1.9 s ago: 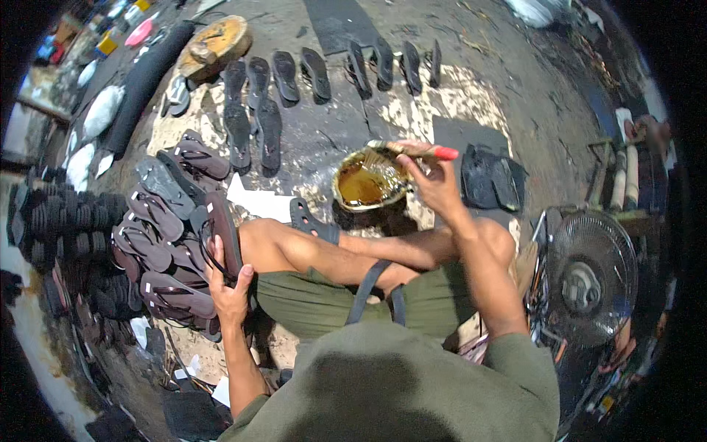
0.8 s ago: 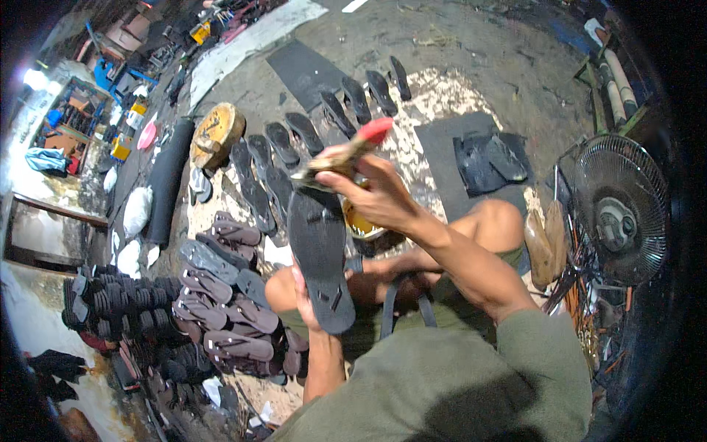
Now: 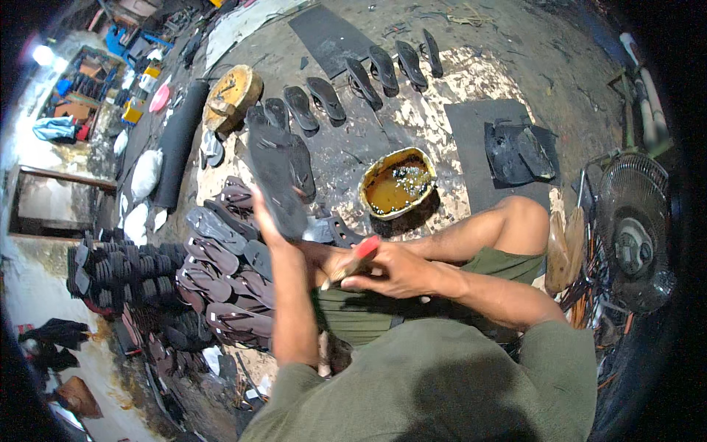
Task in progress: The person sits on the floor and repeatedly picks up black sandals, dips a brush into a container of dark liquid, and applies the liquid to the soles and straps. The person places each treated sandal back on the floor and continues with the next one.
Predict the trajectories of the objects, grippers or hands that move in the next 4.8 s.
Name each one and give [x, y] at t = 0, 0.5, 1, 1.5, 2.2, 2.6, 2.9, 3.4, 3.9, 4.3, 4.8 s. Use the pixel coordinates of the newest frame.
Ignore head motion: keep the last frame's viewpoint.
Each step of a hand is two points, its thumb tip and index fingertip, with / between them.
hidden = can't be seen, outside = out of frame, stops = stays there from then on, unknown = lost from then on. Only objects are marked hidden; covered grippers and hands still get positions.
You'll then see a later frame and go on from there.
brush with red-tipped handle: [351, 263] [536, 176] [526, 150] [393, 169] [369, 224] [390, 173] [358, 182] [335, 177] [531, 182] [532, 180] [452, 136]
black-soled sandal: [276, 180] [328, 156] [320, 144] stops
black-soled sandal: hidden hidden hidden [270, 282] [339, 227] [344, 240] [323, 226] [343, 225] [343, 157] [358, 139] [345, 137]
left hand: [247, 189]/[273, 174] [322, 157]/[326, 169] [209, 248]/[193, 255] [266, 290]/[250, 283] [311, 235]/[322, 210] [311, 257]/[320, 225] [288, 242]/[316, 212] [304, 210]/[331, 189] [332, 155]/[340, 161] [347, 136]/[342, 146] [271, 275]/[245, 268]
right hand: [350, 275]/[339, 268] [509, 178]/[514, 167] [509, 151]/[506, 142] [394, 177]/[394, 168] [347, 240]/[346, 224] [366, 192]/[365, 178] [343, 218]/[336, 200] [336, 192]/[333, 177] [504, 184]/[508, 172] [514, 180]/[519, 168] [437, 144]/[433, 131]

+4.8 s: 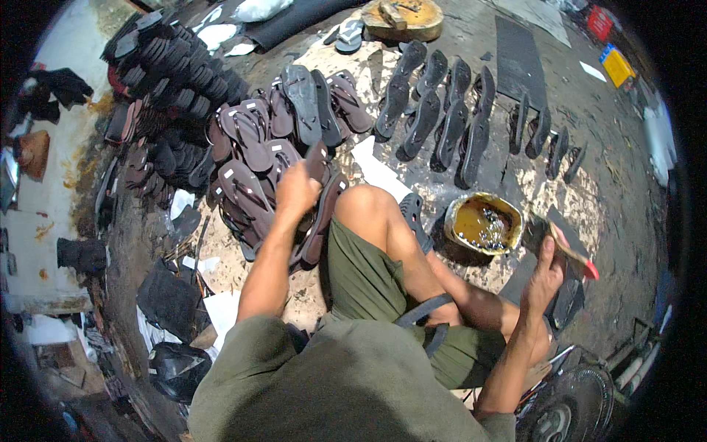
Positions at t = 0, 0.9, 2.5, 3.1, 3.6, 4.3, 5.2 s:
brush with red-tipped handle: [561, 248] [493, 213] [466, 260] [437, 277] [577, 334] [578, 281] [556, 218]
black-soled sandal: [314, 168] [345, 200] [458, 209] [482, 194] [504, 158] [510, 156] [510, 156]
black-soled sandal: [302, 104] [302, 104] [302, 104] [302, 104] [302, 104] [310, 99] [448, 226]
left hand: [318, 184]/[300, 156] [322, 187]/[326, 174] [392, 175]/[440, 184] [431, 166]/[469, 182] [483, 136]/[481, 134] [313, 108]/[287, 105] [400, 196]/[425, 202]
right hand: [550, 241]/[552, 228] [485, 221]/[489, 214] [439, 264]/[447, 248] [442, 276]/[443, 262] [569, 313]/[575, 307] [566, 269]/[568, 258] [538, 217]/[535, 210]

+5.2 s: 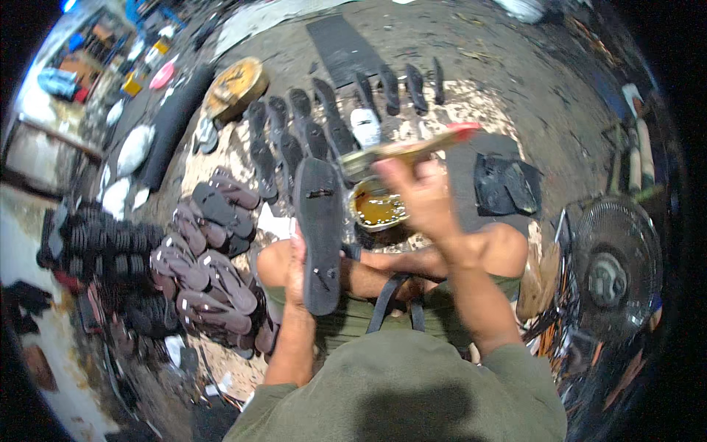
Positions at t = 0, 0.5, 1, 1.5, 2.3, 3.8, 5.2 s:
brush with red-tipped handle: [409, 149] [408, 147] [372, 248] [360, 128] [508, 179] [419, 146] [380, 265]
black-soled sandal: [319, 234] [341, 246] [308, 203] [358, 225] [403, 138] [400, 130] [400, 130]
black-soled sandal: hidden hidden hidden hidden hidden [327, 232] [336, 201]
left hand: [285, 239]/[311, 227] [313, 256]/[336, 232] [275, 210]/[316, 188] [319, 230]/[338, 207] [395, 130]/[394, 130] [291, 245]/[305, 218] [304, 197]/[332, 191]
right hand: [390, 164]/[388, 160] [381, 166]/[376, 161] [348, 270]/[341, 251] [351, 170]/[351, 153] [487, 174]/[487, 170] [398, 159]/[399, 153] [368, 285]/[365, 270]

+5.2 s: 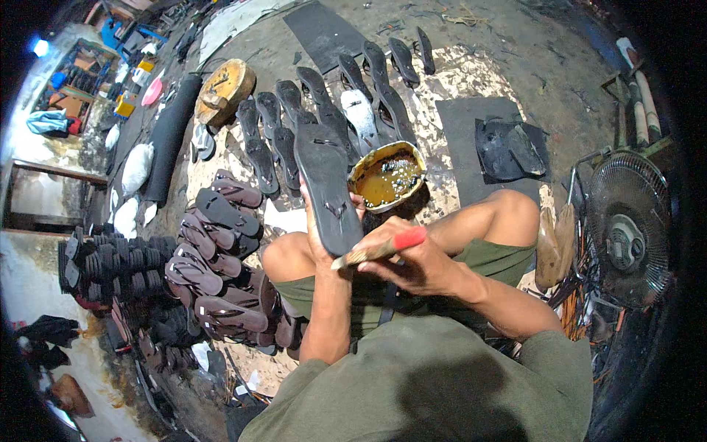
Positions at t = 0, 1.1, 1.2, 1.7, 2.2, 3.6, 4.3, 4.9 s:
brush with red-tipped handle: [378, 250] [521, 130] [514, 129] [505, 127] [386, 172] [367, 178] [473, 163] [534, 137]
black-soled sandal: [328, 189] [435, 113] [421, 112] [426, 107] stops
black-soled sandal: hidden hidden hidden hidden [261, 279] [319, 210] [340, 133] [448, 93]
left hand: [298, 190]/[325, 179] [419, 97]/[417, 104] [419, 103]/[414, 108] [210, 260]/[206, 272] [259, 294]/[249, 284] [283, 228]/[305, 199] [333, 132]/[351, 128] [447, 91]/[448, 97]
right hand: [369, 272]/[362, 257] [500, 122]/[499, 118] [501, 125]/[500, 120] [501, 120]/[494, 124] [386, 177]/[387, 167] [349, 208]/[346, 192] [452, 183]/[447, 171] [523, 129]/[522, 125]

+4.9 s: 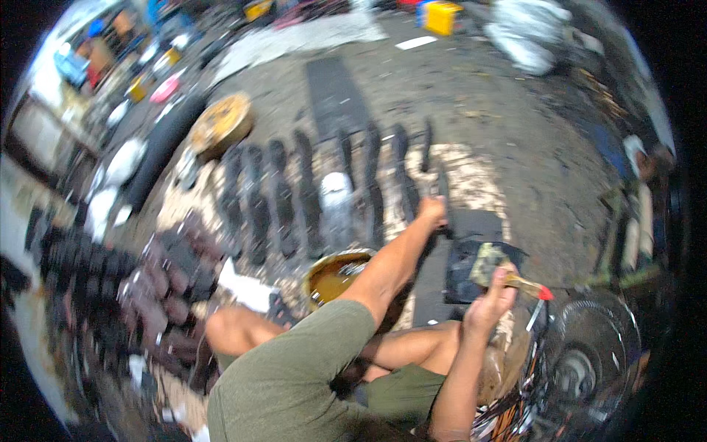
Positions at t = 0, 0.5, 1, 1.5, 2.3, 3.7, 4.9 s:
brush with red-tipped handle: [510, 280] [493, 267] [356, 266] [363, 257] [336, 268] [452, 316] [322, 263]
black-soled sandal: hidden hidden [208, 324] [272, 317] [288, 327] [244, 167] [244, 167]
black-soled sandal: [186, 261] [186, 261] [186, 261] [186, 261] [186, 261] [181, 237] [250, 330]
left hand: [444, 197]/[443, 202] [158, 262]/[138, 265] [206, 332]/[198, 314] [241, 318]/[255, 291] [252, 330]/[272, 302] [212, 229]/[185, 225] [235, 325]/[255, 299]
right hand: [502, 271]/[503, 263] [492, 264]/[487, 256] [358, 273]/[360, 262] [335, 264]/[339, 256] [313, 288]/[315, 267] [428, 318]/[433, 310] [290, 274]/[292, 260]

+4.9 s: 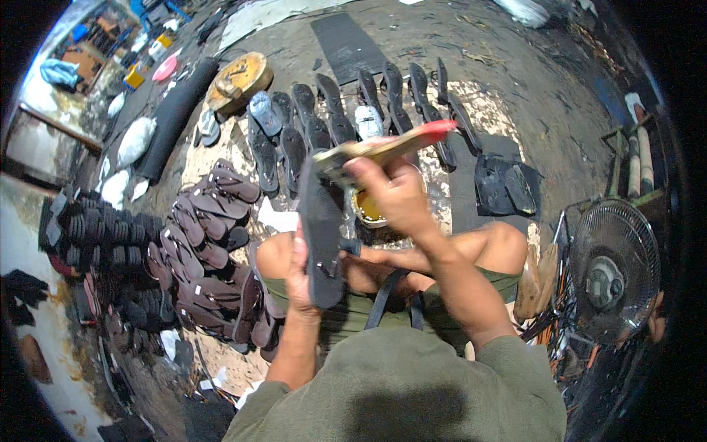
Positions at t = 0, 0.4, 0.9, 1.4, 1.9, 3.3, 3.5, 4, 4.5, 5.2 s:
brush with red-tipped handle: [384, 149] [395, 133] [370, 182] [345, 170] [465, 204] [474, 148] [373, 172] [399, 179] [351, 280] [474, 196]
black-soled sandal: [323, 228] [350, 239] [335, 212] [355, 203] [296, 103] [290, 107] stops
black-soled sandal: hidden hidden hidden hidden hidden [273, 233] [342, 227] [349, 238] [307, 184] [328, 138]
left hand: [295, 242]/[309, 216] [305, 256]/[316, 229] [291, 230]/[304, 205] [315, 207]/[342, 190] [278, 121]/[294, 121] [257, 245]/[267, 224] [319, 227]/[330, 206] [321, 247]/[329, 220] [277, 197]/[311, 173] [311, 128]/[331, 127]
right hand: [356, 164]/[354, 154] [378, 153]/[373, 146] [348, 210]/[348, 195] [346, 195]/[341, 183] [441, 217]/[445, 204] [453, 156]/[451, 154] [355, 193]/[355, 178] [375, 198]/[371, 180] [343, 299]/[338, 286] [447, 203]/[450, 191]

